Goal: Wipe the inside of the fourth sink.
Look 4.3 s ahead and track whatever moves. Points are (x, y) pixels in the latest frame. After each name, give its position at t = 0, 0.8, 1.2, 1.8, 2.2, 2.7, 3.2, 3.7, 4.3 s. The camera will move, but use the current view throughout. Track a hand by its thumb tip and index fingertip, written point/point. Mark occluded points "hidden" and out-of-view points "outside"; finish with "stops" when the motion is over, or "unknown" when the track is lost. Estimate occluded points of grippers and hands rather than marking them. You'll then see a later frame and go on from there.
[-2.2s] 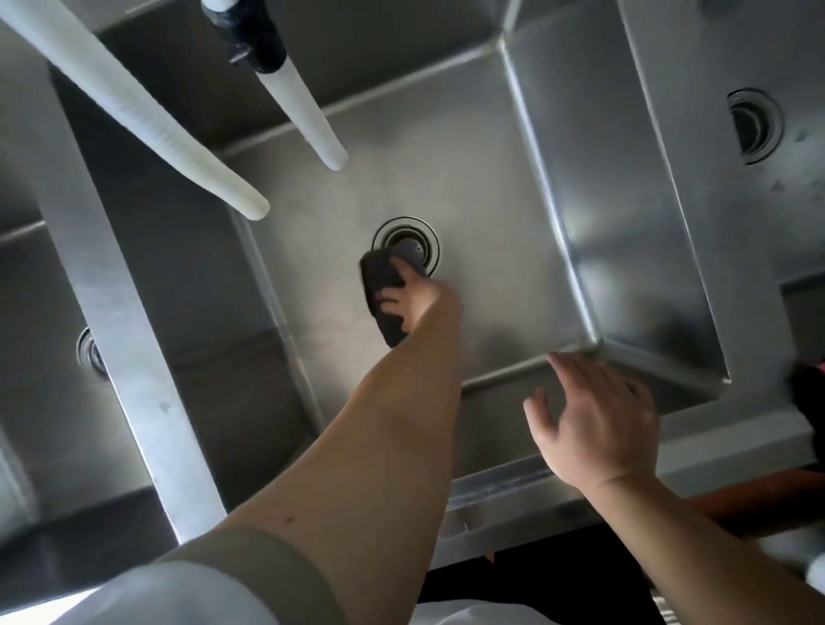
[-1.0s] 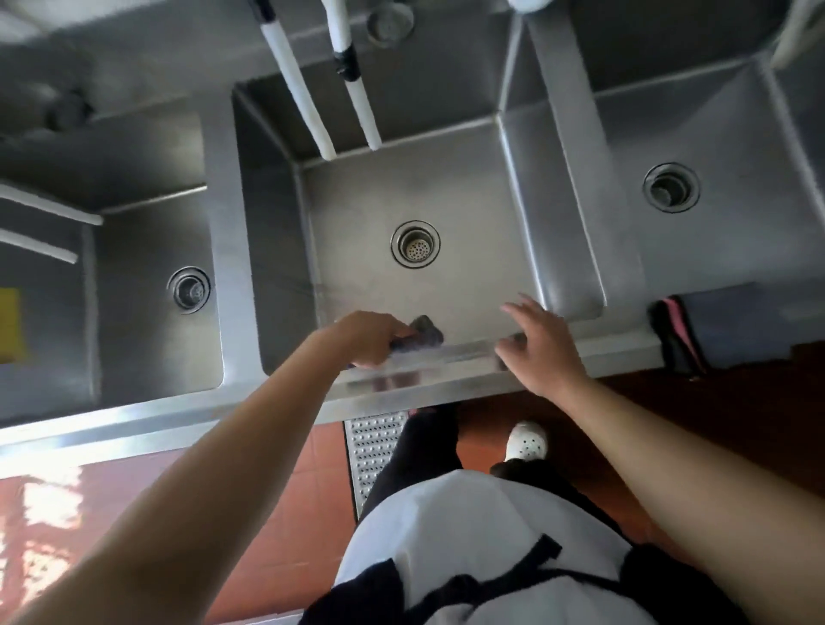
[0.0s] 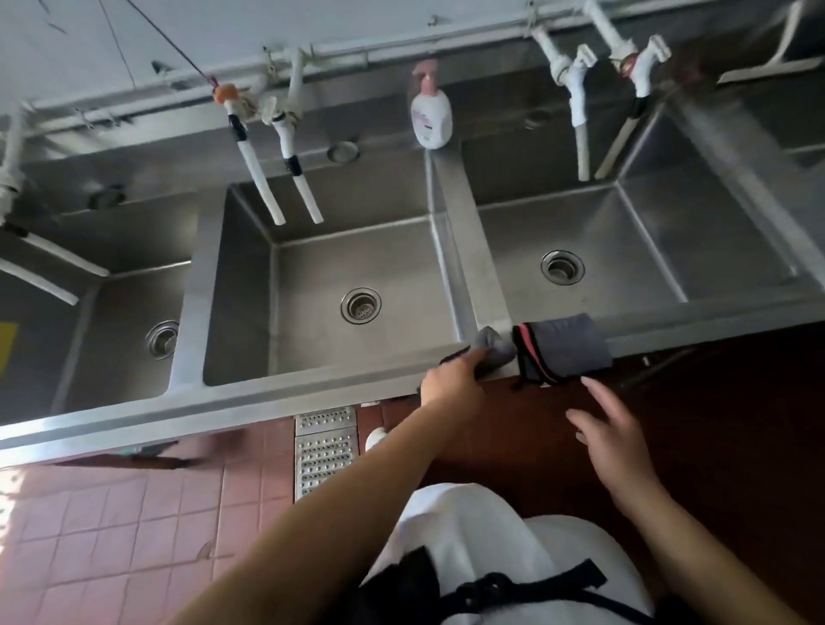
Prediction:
grey cloth with yellow lining: (482, 353) (636, 347) (674, 270) (686, 238) (595, 261) (503, 211) (498, 231) (515, 304) (534, 327)
left hand: (472, 384)/(493, 346) (607, 366)/(613, 321) (647, 291)/(646, 259) (546, 257)/(511, 232) (507, 213)/(479, 183) (496, 216)/(474, 186) (491, 219)/(470, 188) (488, 216)/(472, 187) (516, 277)/(483, 260)
right hand: (570, 411)/(575, 375) (667, 309)/(646, 308) (703, 239)/(661, 240) (673, 227)/(664, 224) (583, 249)/(579, 251) (493, 228)/(484, 210) (482, 251)/(474, 233) (527, 337)/(505, 328) (543, 346)/(526, 352)

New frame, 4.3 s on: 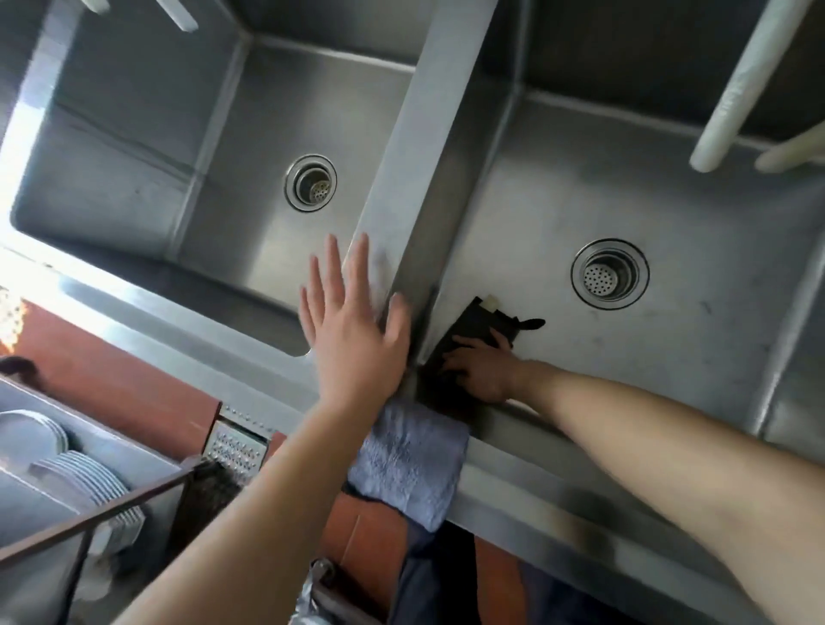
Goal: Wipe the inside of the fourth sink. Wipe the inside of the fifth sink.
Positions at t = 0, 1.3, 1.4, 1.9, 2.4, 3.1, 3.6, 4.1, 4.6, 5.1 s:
grey cloth with yellow lining: (472, 343) (462, 397) (473, 404) (570, 447) (677, 314) (616, 438) (582, 422) (348, 435) (288, 385) (274, 387)
left hand: (392, 302)/(357, 243) (412, 398)/(353, 337) (413, 401)/(354, 340) (410, 399)/(353, 338) (411, 393)/(355, 336) (411, 395)/(357, 339) (431, 432)/(379, 337) (294, 528)/(300, 462) (223, 437)/(224, 370) (384, 459)/(406, 374)
right hand: (458, 377)/(441, 368) (464, 393)/(443, 384) (477, 404)/(453, 393) (580, 448)/(546, 435) (637, 316)/(636, 296) (605, 436)/(585, 424) (644, 421)/(595, 398) (353, 440)/(369, 394) (276, 354)/(298, 325) (438, 493)/(513, 421)

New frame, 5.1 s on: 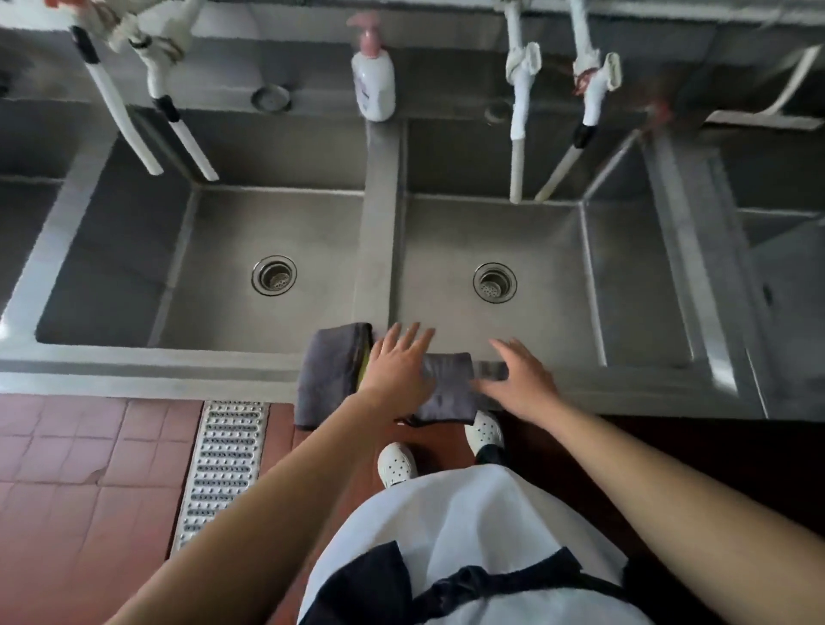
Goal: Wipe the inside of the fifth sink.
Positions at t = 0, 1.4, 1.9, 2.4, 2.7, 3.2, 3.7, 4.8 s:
grey cloth with pink lining: (441, 388) (521, 295) (469, 253) (507, 257) (563, 317) (510, 246) (571, 227) (560, 226)
left hand: (432, 373)/(429, 323) (507, 279)/(512, 277) (502, 260)/(481, 255) (542, 262)/(508, 250) (583, 337)/(576, 302) (544, 249)/(512, 242) (594, 229)/(583, 218) (577, 237)/(567, 217)
right hand: (467, 381)/(489, 337) (615, 329)/(610, 312) (582, 269)/(581, 254) (657, 232)/(676, 197) (665, 231)/(678, 198) stops

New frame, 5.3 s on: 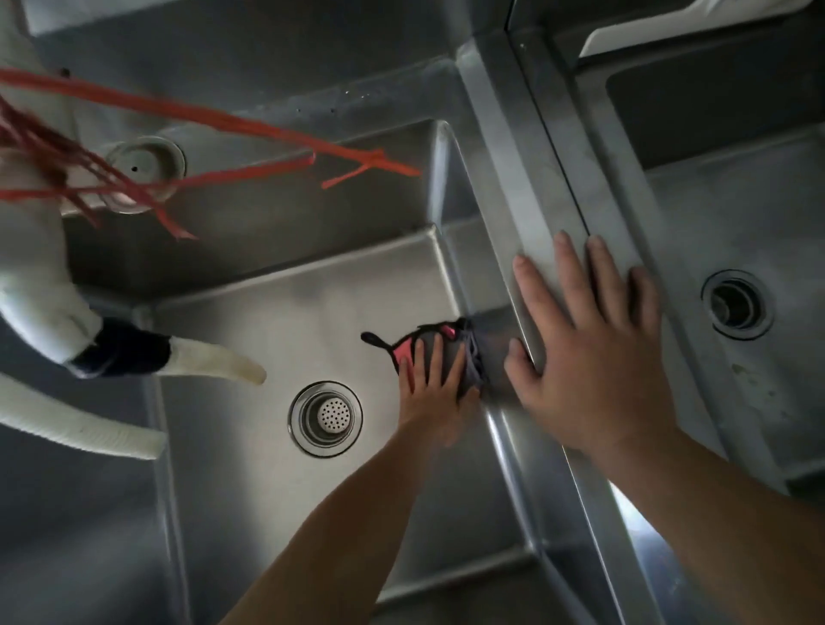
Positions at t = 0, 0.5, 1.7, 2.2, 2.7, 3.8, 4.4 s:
grey cloth with pink lining: (434, 357) (475, 516) outside outside outside (453, 468) (513, 446)
left hand: (474, 382)/(459, 339) (494, 578)/(513, 526) outside unknown
right hand: (522, 339)/(534, 256) outside/(483, 601) outside outside outside (587, 416)/(592, 321) (511, 325)/(524, 256)

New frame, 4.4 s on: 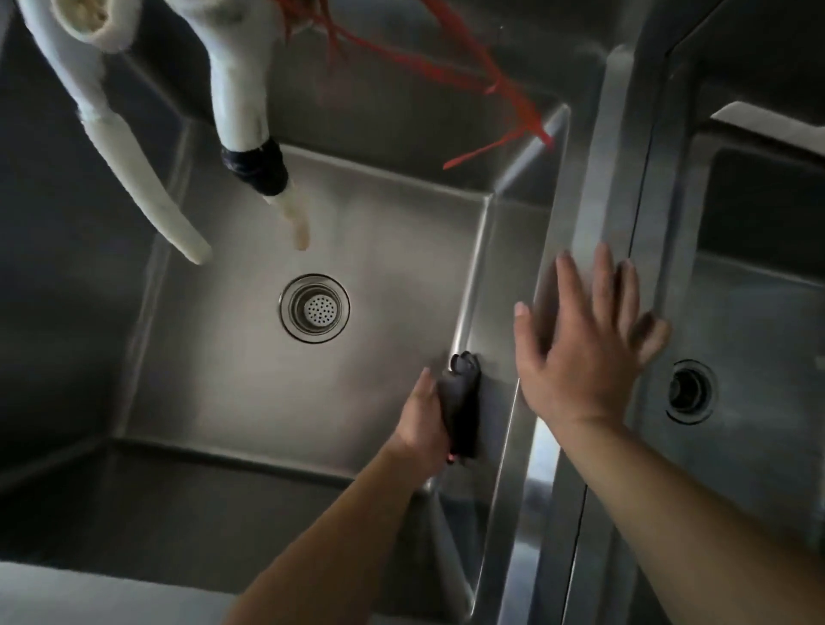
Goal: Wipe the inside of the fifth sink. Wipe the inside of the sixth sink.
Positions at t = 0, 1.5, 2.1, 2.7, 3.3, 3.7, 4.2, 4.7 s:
grey cloth with pink lining: (460, 405) (492, 332) (532, 203) (538, 232) (522, 422) (615, 568) (651, 517) (675, 387)
left hand: (440, 375)/(470, 385) (504, 311)/(523, 305) (563, 196)/(561, 195) (579, 282)/(554, 205) (563, 458)/(565, 397) outside/(651, 602) (543, 593)/(539, 512) (630, 439)/(620, 382)
right hand: (525, 307)/(566, 259) (527, 308)/(565, 259) (541, 317)/(568, 261) (556, 323)/(560, 277) outside outside (617, 538)/(651, 486) (667, 409)/(670, 360)

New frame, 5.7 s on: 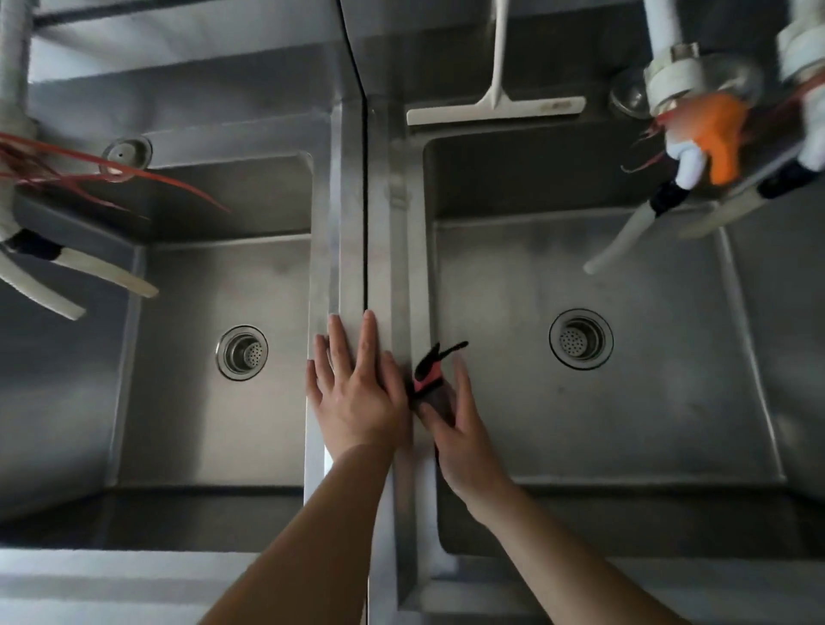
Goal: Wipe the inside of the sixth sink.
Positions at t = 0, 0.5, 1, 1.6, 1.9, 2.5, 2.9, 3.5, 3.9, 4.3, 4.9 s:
grey cloth with pink lining: (432, 378) (446, 366) (423, 296) (540, 510) (622, 490) (571, 328) (537, 370) (469, 245) (462, 369) (468, 455) (548, 452)
left hand: (383, 357)/(365, 315) (386, 357)/(369, 318) (384, 359)/(366, 320) (384, 361)/(367, 321) (407, 397)/(379, 345) (566, 517)/(519, 476) (558, 528)/(516, 492) (406, 334)/(377, 296) (404, 331)/(375, 294) (403, 337)/(375, 299) (404, 339)/(376, 299)
right hand: (414, 408)/(439, 355) (435, 369)/(420, 360) (412, 330)/(420, 291) (551, 484)/(528, 462) (635, 462)/(617, 456) (583, 363)/(552, 344) (550, 410)/(532, 379) (457, 274)/(455, 249) (465, 407)/(450, 383) (508, 487)/(481, 479) (588, 485)/(563, 474)

